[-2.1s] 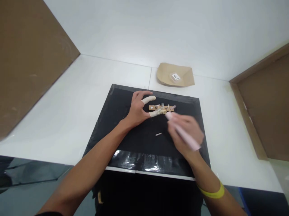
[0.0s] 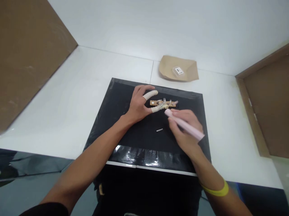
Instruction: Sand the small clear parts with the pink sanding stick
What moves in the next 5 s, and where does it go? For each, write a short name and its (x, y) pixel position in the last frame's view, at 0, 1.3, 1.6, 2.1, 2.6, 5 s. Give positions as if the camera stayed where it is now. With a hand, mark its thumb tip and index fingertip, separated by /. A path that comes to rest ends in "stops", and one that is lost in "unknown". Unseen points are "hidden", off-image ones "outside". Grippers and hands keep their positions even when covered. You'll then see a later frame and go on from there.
pink sanding stick: (184, 125) (172, 120) (173, 122) (161, 134) (156, 142) (188, 140)
small clear nail tip: (163, 105) (163, 105) (162, 105) (164, 107) (170, 115) (169, 110)
left hand: (161, 104)/(158, 93) (160, 105)/(159, 94) (161, 104)/(159, 94) (166, 109)/(163, 96) (173, 118)/(171, 102) (170, 111)/(170, 104)
right hand: (170, 119)/(170, 115) (159, 128)/(160, 120) (159, 129)/(159, 123) (151, 137)/(147, 132) (148, 144)/(143, 139) (170, 127)/(172, 118)

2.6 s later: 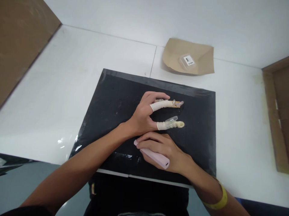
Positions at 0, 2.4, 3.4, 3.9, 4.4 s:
pink sanding stick: (152, 154) (193, 157) (173, 163) (161, 176) (169, 169)
small clear nail tip: (171, 121) (170, 113) (170, 113) (174, 118) (173, 117)
left hand: (174, 124)/(175, 105) (173, 115)/(173, 106) (172, 115)/(174, 108) (176, 121)/(177, 103) (175, 119)/(176, 102)
right hand: (143, 155)/(136, 150) (171, 136)/(173, 126) (175, 140)/(177, 135) (176, 141)/(178, 135) (174, 139)/(173, 137)

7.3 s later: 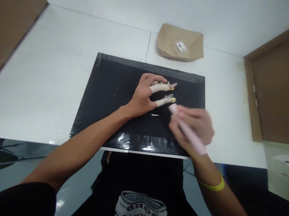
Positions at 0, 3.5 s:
left hand: (170, 99)/(171, 88) (168, 99)/(170, 78)

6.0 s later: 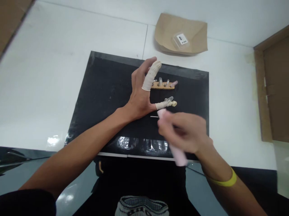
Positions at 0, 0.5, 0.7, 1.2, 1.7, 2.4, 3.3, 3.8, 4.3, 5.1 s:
pink sanding stick: hidden (185, 132) (192, 124) (210, 103) (200, 108) (201, 107) (195, 103) (196, 103) (199, 103) (195, 103)
small clear nail tip: (168, 100) (168, 99) (169, 98) (158, 89) (148, 80) (147, 79) (147, 83) (148, 81) stops
left hand: (173, 105)/(165, 63) (174, 104)/(165, 64) (173, 103)/(164, 62) (162, 94)/(152, 55) (150, 87)/(140, 52) (149, 86)/(142, 49) (144, 86)/(148, 71) (144, 85)/(148, 75) (144, 86)/(148, 75) (148, 88)/(148, 75)

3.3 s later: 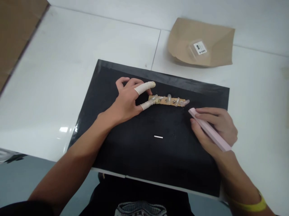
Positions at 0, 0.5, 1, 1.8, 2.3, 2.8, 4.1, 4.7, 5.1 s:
pink sanding stick: (209, 130) (211, 130) (215, 130) (210, 128) (206, 131) (204, 132) stops
left hand: (150, 99)/(156, 84) (151, 98)/(156, 88) (151, 99)/(156, 88) (155, 102)/(156, 87) (161, 109)/(154, 86) (125, 77)/(149, 84) (150, 85)/(139, 73) (147, 84)/(139, 79) (147, 85)/(138, 71)
right hand: (192, 119)/(194, 117) (193, 118)/(195, 117) (194, 120)/(197, 117) (195, 121)/(196, 117) (192, 126)/(191, 120) (190, 125)/(189, 120) (188, 125)/(186, 119) (188, 125)/(186, 120) (190, 125)/(188, 120)

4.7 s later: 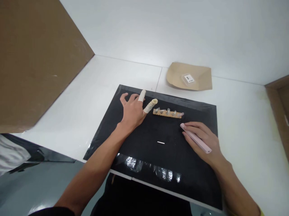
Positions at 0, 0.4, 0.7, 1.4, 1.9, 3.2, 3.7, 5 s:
left hand: (152, 101)/(147, 98) (153, 102)/(146, 92) (154, 102)/(145, 88) (153, 103)/(151, 98) (159, 110)/(159, 104) (160, 112)/(163, 111) (154, 109)/(162, 112) (154, 111)/(157, 113)

